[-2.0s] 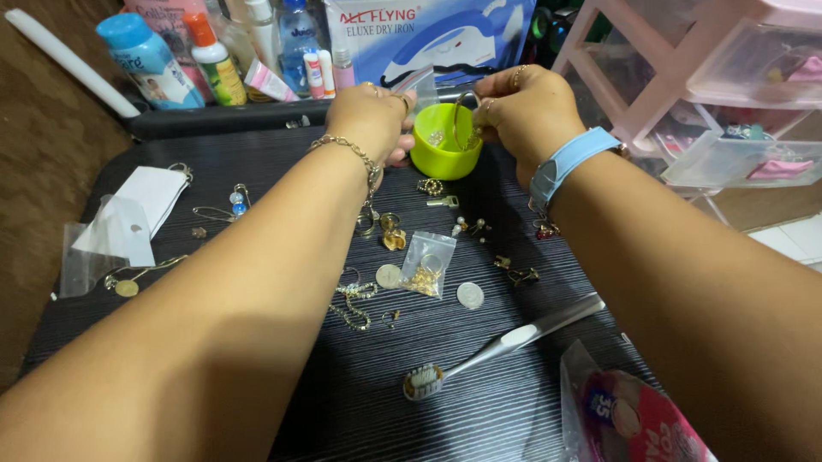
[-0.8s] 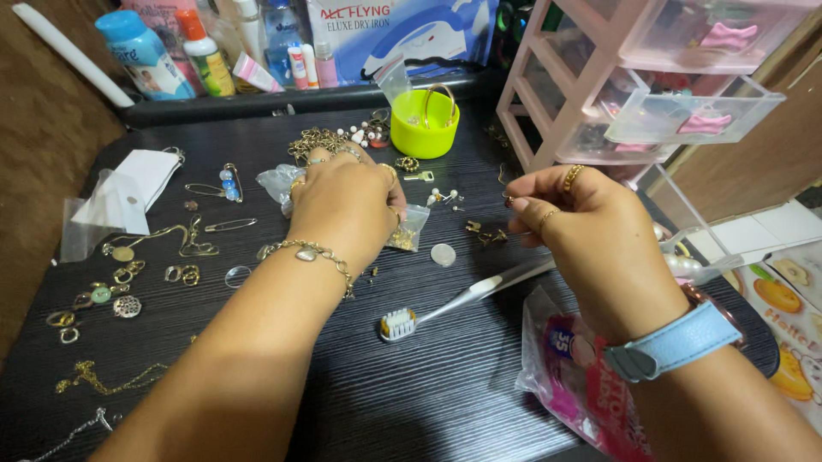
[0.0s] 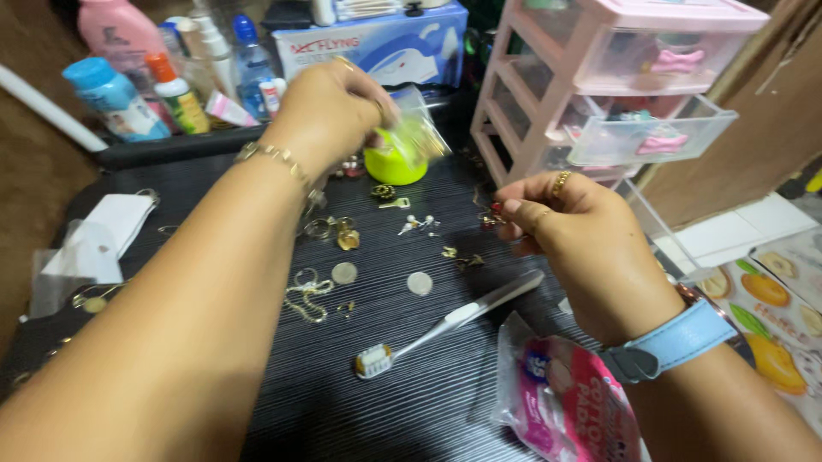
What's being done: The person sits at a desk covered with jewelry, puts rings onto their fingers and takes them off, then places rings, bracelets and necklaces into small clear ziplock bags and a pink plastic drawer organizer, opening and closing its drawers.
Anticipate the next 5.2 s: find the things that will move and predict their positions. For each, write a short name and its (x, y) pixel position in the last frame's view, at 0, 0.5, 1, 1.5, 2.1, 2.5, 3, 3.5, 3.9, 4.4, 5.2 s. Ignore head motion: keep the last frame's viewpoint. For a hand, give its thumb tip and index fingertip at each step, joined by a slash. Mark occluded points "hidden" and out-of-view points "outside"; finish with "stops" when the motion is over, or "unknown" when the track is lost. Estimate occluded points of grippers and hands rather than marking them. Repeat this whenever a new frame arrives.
ziplock bag of gold jewelry: (414, 126) (375, 115) hidden hidden hidden hidden hidden hidden hidden hidden hidden
white and gray toothbrush: (456, 318) (456, 318) (456, 318) (456, 318) (439, 310) (434, 307) (450, 306) stops
chunky gold ring: (348, 237) (348, 237) (348, 237) (348, 237) (348, 237) (348, 237) (348, 237) (360, 246) (336, 262) (314, 261) (314, 261)
left hand: (376, 118)/(386, 119) (367, 117)/(354, 113) (397, 163)/(379, 145) (237, 214)/(223, 202) (297, 233)/(299, 219) (188, 267)/(186, 256) (323, 260)/(318, 254) (354, 245)/(351, 249) (327, 256)/(326, 260) (308, 222)/(306, 219) (309, 235)/(313, 235)
right hand: (512, 203)/(504, 202) (530, 201)/(522, 194) (539, 198)/(540, 183) (512, 236)/(508, 221) (468, 342)/(450, 290) (454, 319)/(451, 293) (474, 271)/(496, 247) (494, 239)/(507, 230) (484, 249)/(477, 233) (494, 243)/(493, 228) (468, 265)/(468, 251)

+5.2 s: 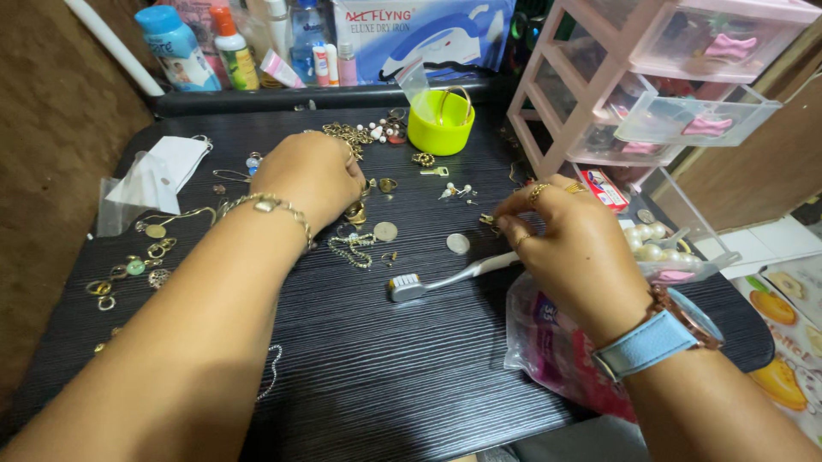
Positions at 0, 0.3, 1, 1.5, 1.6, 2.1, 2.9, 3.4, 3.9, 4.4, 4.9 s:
small ziplock bag with red seal: (290, 168) (290, 168) (290, 168) (290, 168) (290, 168) (290, 168) (290, 168) (320, 156) (448, 177) (455, 185) (435, 200)
silver coin: (457, 243) (461, 243) (461, 205) hidden hidden hidden hidden hidden hidden hidden hidden
dull brass coin: (385, 231) (393, 232) (454, 186) hidden hidden hidden hidden hidden hidden hidden hidden
left hand: (356, 187)/(360, 188) (396, 238)/(386, 219) (448, 188)/(428, 188) (531, 163)/(532, 173) (514, 167)/(511, 166) (475, 197)/(475, 189) (379, 206)/(377, 196) (331, 158)/(302, 164) (432, 178)/(428, 181) (472, 219)/(459, 133) (459, 196)/(434, 165)
right hand: (505, 227)/(506, 215) (477, 246)/(481, 222) (467, 199)/(470, 183) (621, 171)/(628, 170) (658, 184)/(675, 177) (590, 190)/(587, 181) (464, 241)/(452, 228) (441, 211)/(443, 198) (463, 179)/(466, 182) (487, 181)/(489, 187) (526, 178)/(517, 170)

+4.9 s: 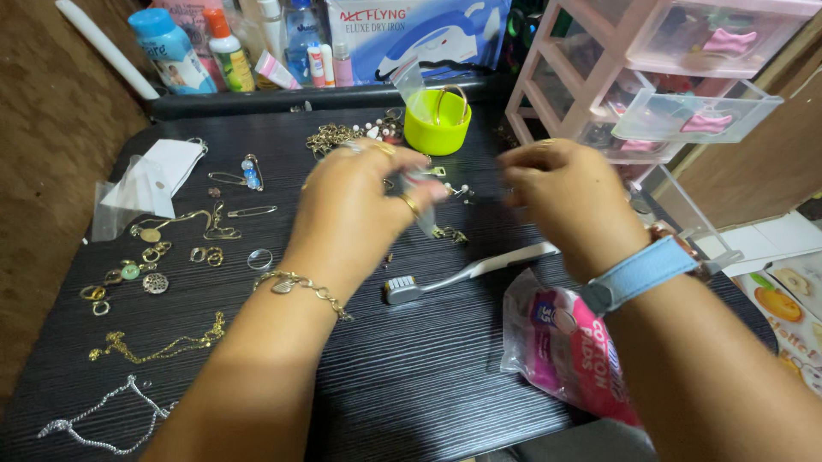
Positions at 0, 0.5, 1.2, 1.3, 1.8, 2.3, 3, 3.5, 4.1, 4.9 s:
small ziplock bag with red seal: (421, 199) (379, 170) (386, 181) (389, 182) (391, 185) (377, 176) (355, 168) (538, 178) (643, 187) (649, 202)
pink plastic drawer organizer: (640, 100) (640, 100) (640, 100) (640, 100) (640, 100) (640, 100) (640, 100) (640, 100) (682, 89) (714, 112)
left hand: (443, 194)/(418, 163) (396, 164)/(364, 129) (403, 175)/(379, 145) (404, 176)/(379, 147) (409, 181)/(381, 152) (389, 159)/(361, 140) (364, 144)/(338, 131) (550, 139)/(527, 143) (638, 135)/(628, 157) (658, 154)/(645, 174)
right hand: (512, 174)/(503, 166) (529, 202)/(508, 178) (532, 211)/(507, 191) (530, 209)/(504, 192) (485, 219)/(496, 193) (491, 184)/(472, 168) (554, 139)/(555, 144) (795, 53)/(810, 66) (790, 53)/(728, 60) outside/(794, 90)

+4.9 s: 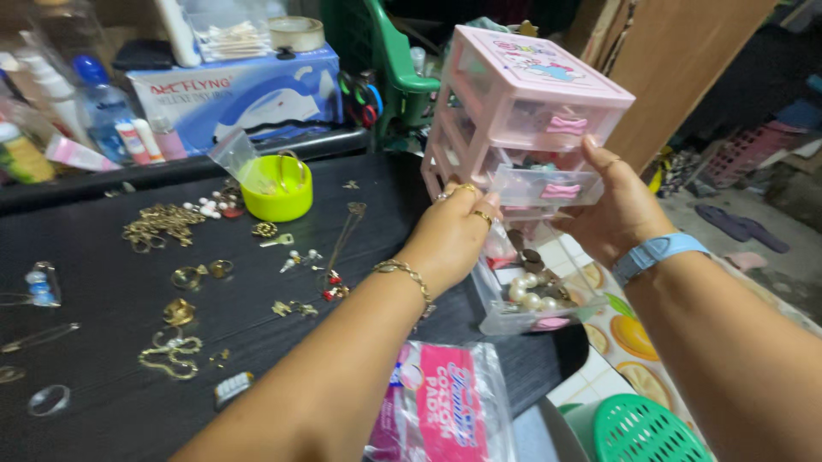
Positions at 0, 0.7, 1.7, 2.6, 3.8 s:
small ziplock bag with red seal: (497, 241) hidden hidden (262, 256) (272, 271)
pink plastic drawer organizer: (527, 160) (504, 164) (482, 162) (464, 151) (464, 151)
left hand: (493, 201)/(489, 217) (386, 160)/(384, 155) (350, 186)/(352, 185) (263, 240)/(245, 194) (281, 253)/(263, 251)
right hand: (593, 139)/(577, 138) (574, 144)/(554, 143) (545, 139)/(523, 140) (379, 231)/(375, 217) (343, 299)/(346, 275)

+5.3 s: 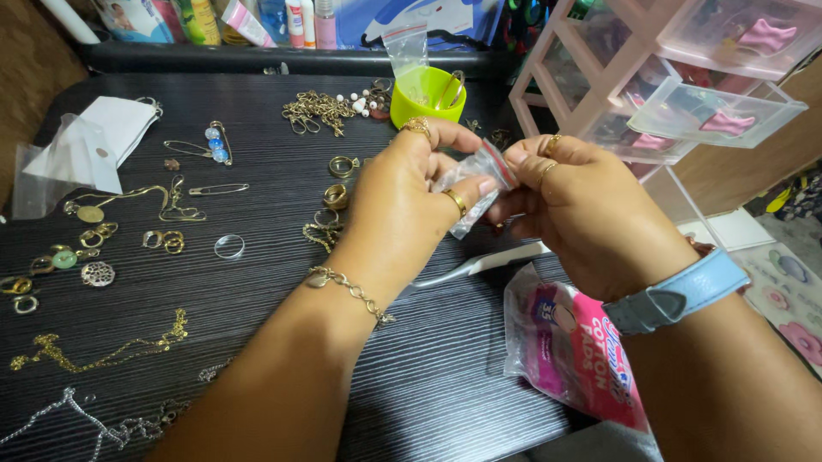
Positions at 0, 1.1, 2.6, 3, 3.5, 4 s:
small ziplock bag with red seal: (475, 184) (452, 162) (455, 168) (450, 158) (430, 143) (429, 138)
thin necklace with red pendant: (503, 221) (489, 218) (499, 152) (473, 150) (469, 176) (486, 121)
left hand: (490, 184)/(475, 151) (484, 185)/(459, 144) (483, 192)/(460, 153) (476, 179)/(454, 148) (465, 151)/(446, 131) (461, 152)/(442, 130)
right hand: (515, 152)/(502, 165) (510, 149)/(503, 159) (521, 131)/(527, 126) (492, 132)/(491, 126) (482, 199)/(469, 167) (539, 93)/(542, 93)

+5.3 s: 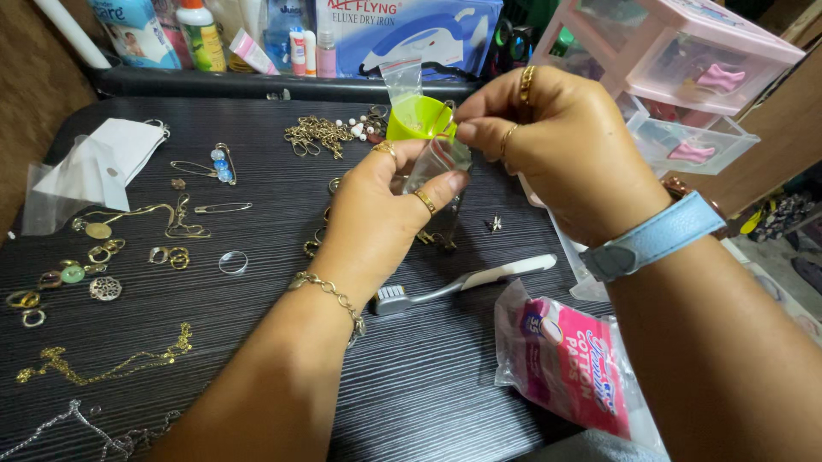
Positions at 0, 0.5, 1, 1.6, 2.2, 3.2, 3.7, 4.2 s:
small ziplock bag with red seal: (437, 167) (441, 153) (407, 138) (417, 157) (423, 158) (475, 204) (464, 213) (469, 217)
thin necklace with red pendant: (450, 136) (464, 165) (454, 140) (447, 125) (447, 132) hidden hidden hidden
left hand: (458, 180)/(445, 154) (458, 176)/(457, 128) (434, 155)/(429, 119) (441, 177)/(435, 141) (451, 167)/(445, 136) (485, 188)/(480, 179) (477, 187)/(465, 184) (466, 197)/(444, 196)
right hand: (468, 126)/(468, 119) (463, 221)/(451, 197) (500, 149)/(496, 142) (488, 81)/(487, 65) (488, 135)/(473, 117) (507, 181)/(502, 187) (495, 187)/(500, 187) (502, 201)/(507, 200)

